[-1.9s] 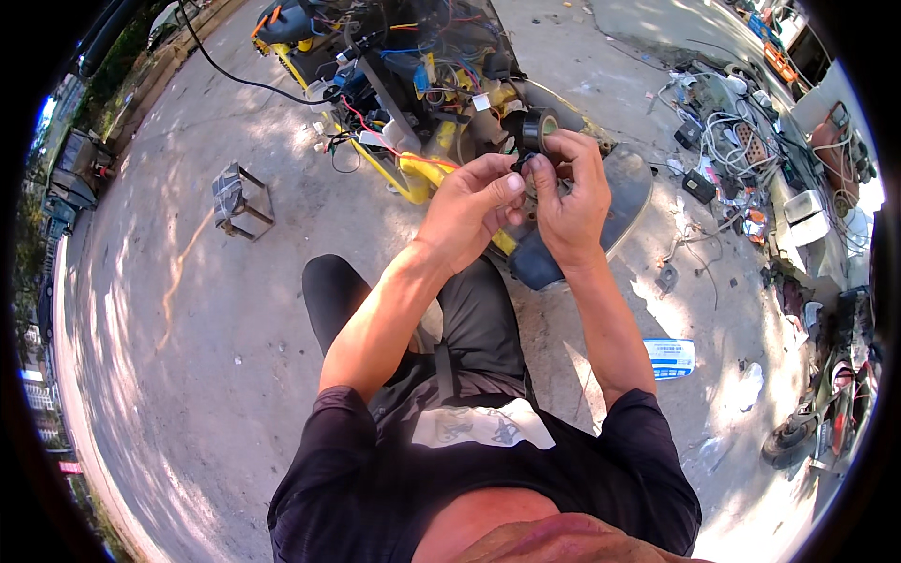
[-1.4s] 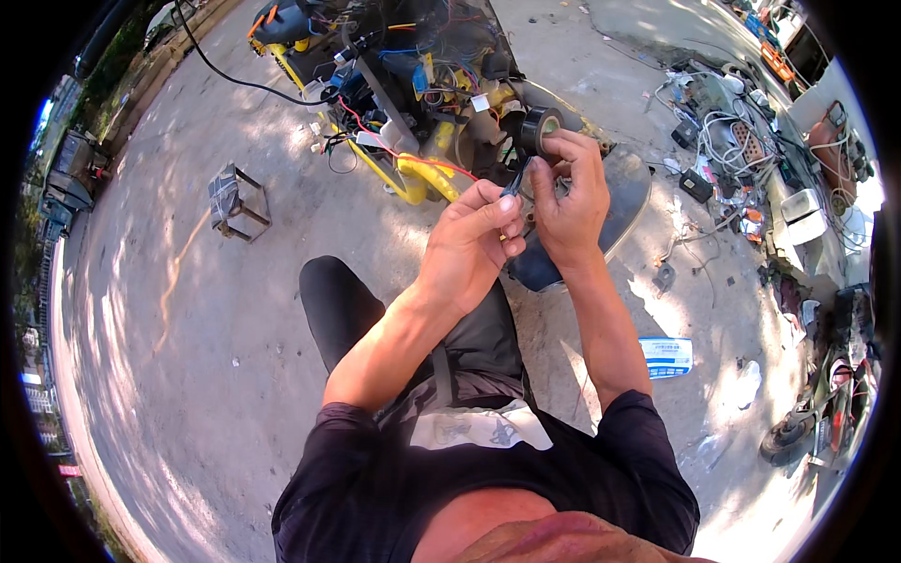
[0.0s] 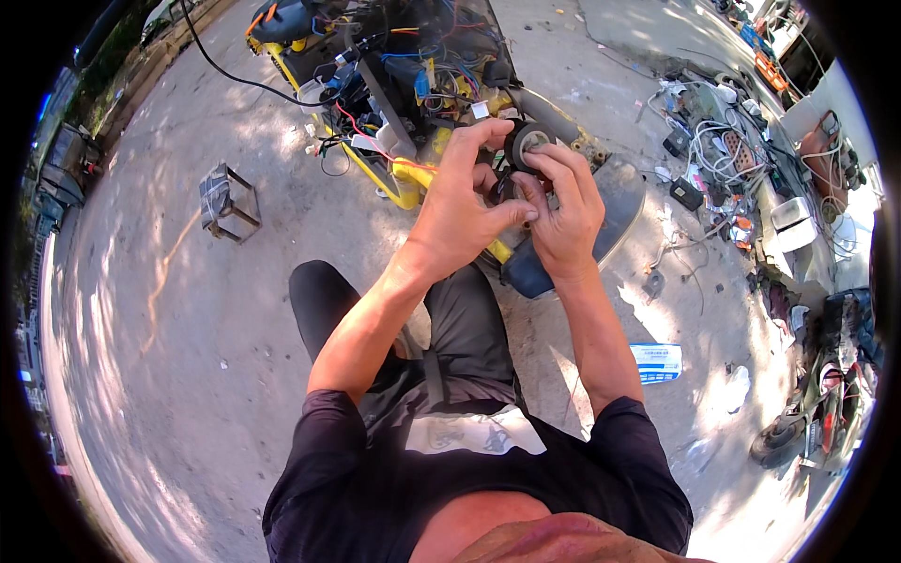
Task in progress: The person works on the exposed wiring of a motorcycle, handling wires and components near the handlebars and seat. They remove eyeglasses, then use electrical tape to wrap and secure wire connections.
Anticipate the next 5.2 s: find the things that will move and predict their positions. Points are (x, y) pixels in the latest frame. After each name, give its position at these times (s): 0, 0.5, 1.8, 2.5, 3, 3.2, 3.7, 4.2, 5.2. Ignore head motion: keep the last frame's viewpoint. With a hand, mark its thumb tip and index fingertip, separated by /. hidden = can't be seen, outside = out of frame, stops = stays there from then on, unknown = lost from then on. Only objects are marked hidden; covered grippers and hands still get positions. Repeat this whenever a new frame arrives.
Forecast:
roll of black electrical tape: (527, 146) (524, 147) (563, 224) stops
strip of black electrical tape: (504, 189) hidden hidden outside hidden hidden hidden outside outside
thin red and black spliced wires: hidden hidden (456, 2) outside outside outside outside outside outside
left hand: (528, 210)/(509, 129) (493, 201)/(513, 166) (381, 104)/(382, 89) outside outside outside outside outside outside
right hand: (519, 178)/(532, 157) (518, 180)/(526, 162) (582, 172)/(586, 155) outside outside outside outside outside outside

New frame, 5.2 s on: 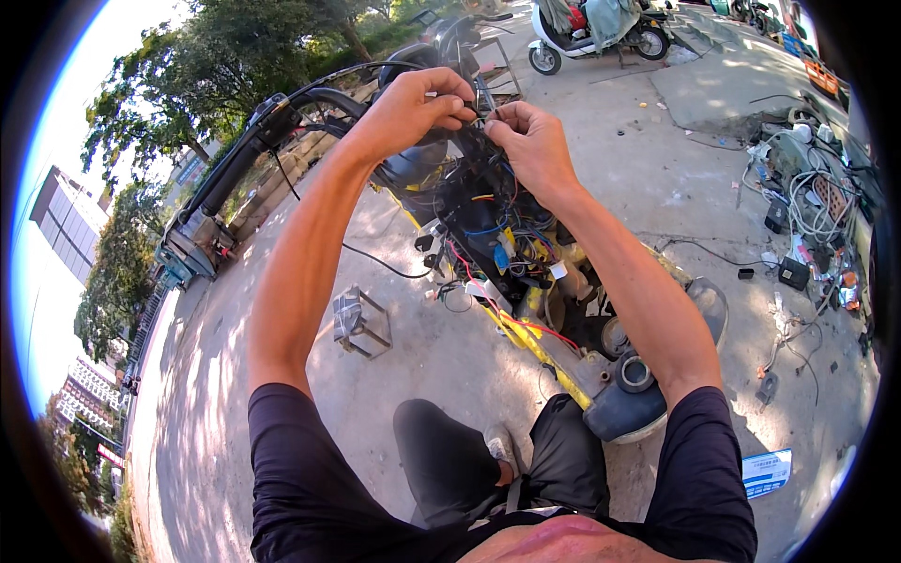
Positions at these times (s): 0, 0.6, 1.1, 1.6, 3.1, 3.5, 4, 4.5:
left hand: (459, 101)/(468, 99) (464, 111)/(482, 91) (476, 114)/(492, 97) (481, 106)/(483, 83) (474, 136)/(470, 130) (474, 137)/(472, 116) (481, 119)/(480, 108) (473, 106)/(472, 114)

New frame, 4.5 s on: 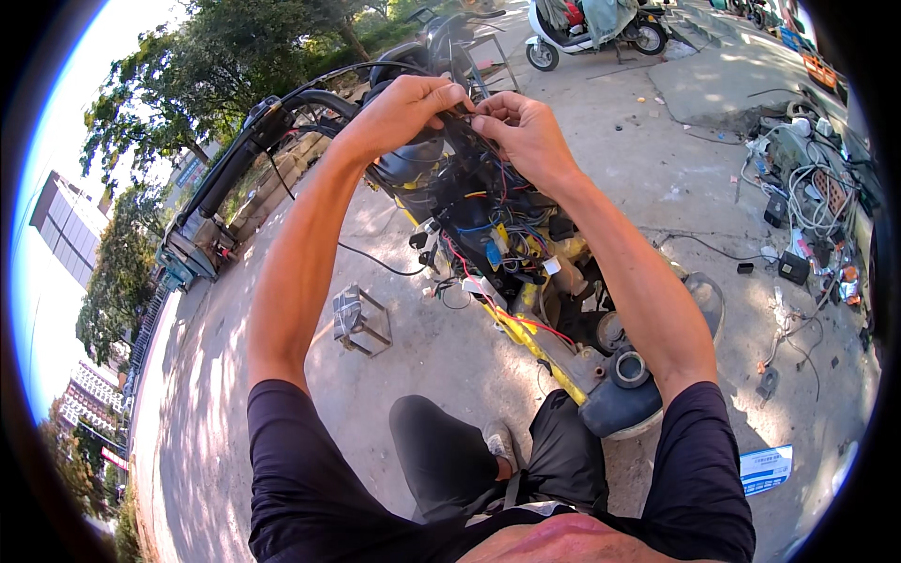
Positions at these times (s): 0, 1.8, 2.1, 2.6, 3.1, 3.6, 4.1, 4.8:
left hand: (465, 103)/(464, 111) (469, 113)/(467, 105) (472, 121)/(469, 111) (465, 123)/(466, 106) (465, 102)/(465, 100) (469, 100)/(470, 99) (466, 101)/(467, 97) (468, 109)/(470, 109)
right hand: (474, 120)/(474, 117) (477, 117)/(480, 118) (487, 121)/(494, 116) (482, 122)/(485, 117) (476, 121)/(475, 114) (478, 120)/(481, 116) (476, 114)/(474, 117) (486, 120)/(493, 117)

